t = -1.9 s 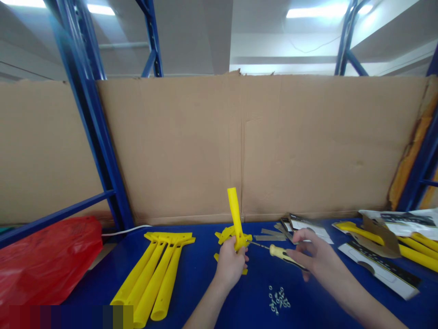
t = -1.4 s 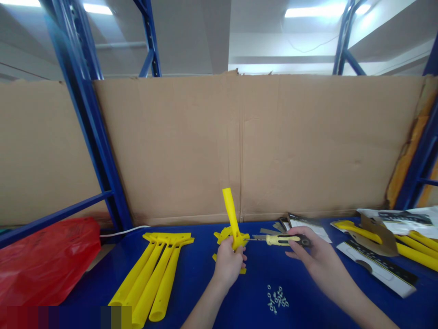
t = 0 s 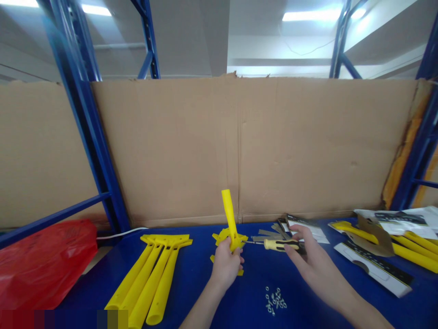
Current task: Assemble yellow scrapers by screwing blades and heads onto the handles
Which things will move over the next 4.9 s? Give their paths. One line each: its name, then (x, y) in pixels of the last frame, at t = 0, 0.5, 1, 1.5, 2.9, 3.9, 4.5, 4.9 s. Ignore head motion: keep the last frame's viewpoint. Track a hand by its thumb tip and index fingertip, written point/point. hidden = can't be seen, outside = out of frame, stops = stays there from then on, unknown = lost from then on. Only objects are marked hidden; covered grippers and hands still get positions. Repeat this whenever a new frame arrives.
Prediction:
right hand: (287, 241)/(287, 229) (289, 242)/(290, 228) (292, 241)/(289, 229) (290, 244)/(290, 230) (287, 247)/(284, 228) (288, 240)/(285, 228) (287, 240)/(283, 232) (286, 238)/(282, 237)

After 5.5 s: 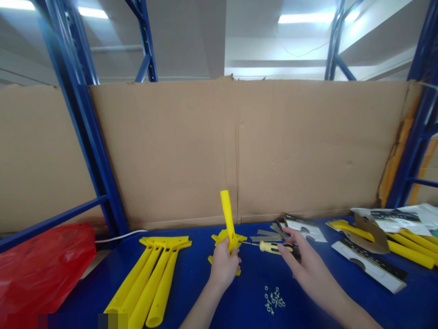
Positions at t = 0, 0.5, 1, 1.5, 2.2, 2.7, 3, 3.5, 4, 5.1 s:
yellow and black screwdriver: (272, 248) (273, 248) (273, 248) (272, 248) (270, 252) (272, 247) (273, 248) (274, 253) (273, 251) (271, 260)
left hand: (236, 248)/(238, 243) (235, 249)/(239, 246) (235, 249)/(239, 244) (234, 247)/(237, 245) (235, 248)/(238, 246) (235, 249)/(239, 246) (237, 248)/(239, 245) (236, 249)/(239, 248) (235, 245)/(238, 243) (239, 238)/(231, 236)
right hand: (283, 241)/(281, 231) (285, 239)/(280, 232) (285, 249)/(278, 232) (283, 252)/(278, 231) (282, 252)/(279, 232) (283, 247)/(279, 238) (282, 245)/(279, 247) (286, 243)/(282, 250) (283, 242)/(281, 241) (283, 267)/(273, 250)

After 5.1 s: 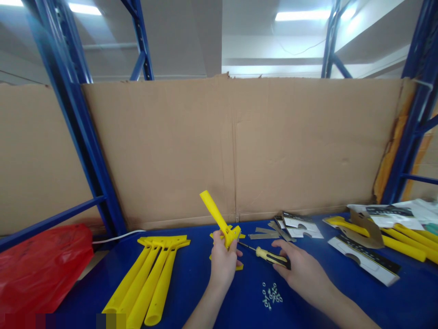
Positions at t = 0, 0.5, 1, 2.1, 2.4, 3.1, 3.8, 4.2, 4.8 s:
yellow scraper with blade: (220, 219) (227, 218) (266, 236) (307, 223) (311, 234) (310, 236) (315, 236) stops
yellow scraper handle: (151, 281) (151, 281) (151, 281) (151, 281) (151, 281) (151, 282) (158, 283) (187, 261) (190, 246)
left hand: (237, 236)/(229, 234) (236, 236)/(229, 233) (252, 237)/(250, 240) (236, 266)/(239, 262) (238, 256)/(238, 259) (187, 245)/(188, 240) (187, 236)/(191, 233) (220, 221)/(216, 211) (212, 229)/(225, 210)
right hand: (281, 263)/(271, 247) (278, 260)/(271, 251) (286, 238)/(284, 214) (313, 226)/(313, 230) (321, 238)/(317, 242) (307, 234)/(307, 232) (288, 238)/(285, 236) (295, 228)/(293, 231) (305, 221)/(304, 221)

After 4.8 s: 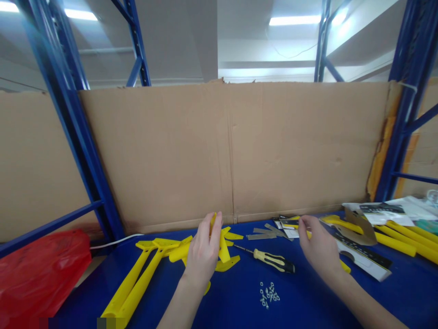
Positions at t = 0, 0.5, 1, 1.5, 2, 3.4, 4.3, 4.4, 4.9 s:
yellow scraper handle: (188, 248) (215, 241) (213, 241) (230, 242) (230, 261) (233, 267) (233, 267) (234, 267) (240, 275)
metal scraper blade: (290, 218) (290, 220) (293, 230) (288, 232) (284, 227) (268, 223) (266, 226) (265, 225) (258, 234)
left hand: (210, 231)/(222, 212) (219, 235)/(230, 223) (222, 216)/(220, 209) (243, 230)/(237, 231) (237, 238)/(235, 235) (242, 244)/(234, 236) (247, 244)/(240, 237) (249, 243)/(243, 238) (254, 238)/(252, 242)
right hand: (301, 220)/(300, 221) (300, 221)/(297, 219) (300, 221)/(296, 218) (291, 226)/(286, 223) (286, 224)/(285, 231) (265, 229)/(265, 213) (267, 228)/(260, 219) (266, 229)/(260, 219) (260, 237)/(253, 230)

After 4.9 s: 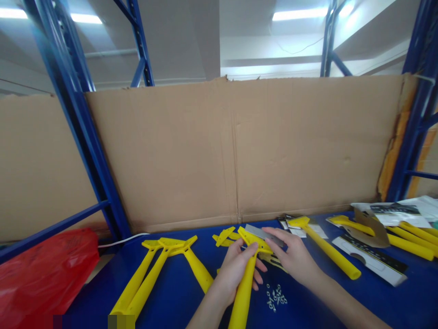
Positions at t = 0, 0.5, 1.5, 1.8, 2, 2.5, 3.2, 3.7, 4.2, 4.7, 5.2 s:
metal scraper blade: (264, 235) (254, 239) (252, 236) (252, 234) (251, 235) (248, 236) (250, 237) stops
left hand: (260, 239)/(257, 243) (254, 234)/(254, 243) (251, 234)/(250, 242) (252, 234)/(249, 243) (254, 233)/(250, 242) (252, 235)/(250, 241) (250, 236)/(250, 242) (243, 225)/(255, 245) (248, 231)/(245, 237) (244, 231)/(246, 237) (244, 227)/(244, 237)
right hand: (266, 238)/(258, 230) (260, 243)/(253, 236) (261, 241)/(257, 240) (265, 240)/(255, 239) (267, 239)/(256, 239) (264, 246)/(251, 240) (258, 241)/(255, 239) (258, 241)/(253, 238) (257, 244)/(252, 239) (257, 240)/(259, 254) (257, 238)/(257, 250)

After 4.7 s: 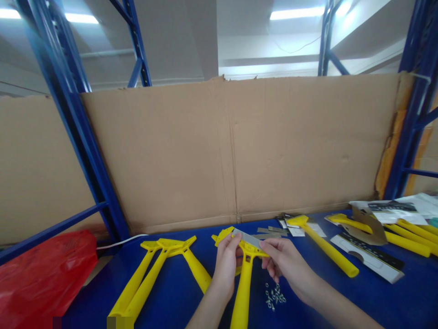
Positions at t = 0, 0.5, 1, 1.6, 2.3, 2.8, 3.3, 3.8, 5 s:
yellow scraper handle: (244, 281) (247, 279) (259, 281) (274, 282) (278, 282) (279, 282) (278, 282) (277, 281) (275, 280)
metal scraper blade: (250, 239) (251, 236) (255, 238) (256, 239) (258, 238) (260, 237) (259, 235) stops
flat yellow cover plate: (237, 271) (237, 271) (237, 271) (237, 271) (237, 271) (237, 271) (237, 271) (237, 265) (213, 229)
left hand: (243, 231)/(245, 236) (243, 227)/(243, 237) (246, 230)/(244, 240) (250, 233)/(245, 242) (252, 235)/(246, 243) (235, 226)/(236, 240) (230, 242)/(232, 246) (241, 263)/(237, 267) (211, 222)/(205, 219)
right hand: (256, 239)/(258, 253) (256, 237)/(256, 249) (259, 244)/(258, 260) (261, 241)/(257, 257) (258, 240)/(258, 254) (261, 238)/(260, 252) (261, 244)/(260, 251) (260, 251)/(262, 250) (260, 251)/(260, 251)

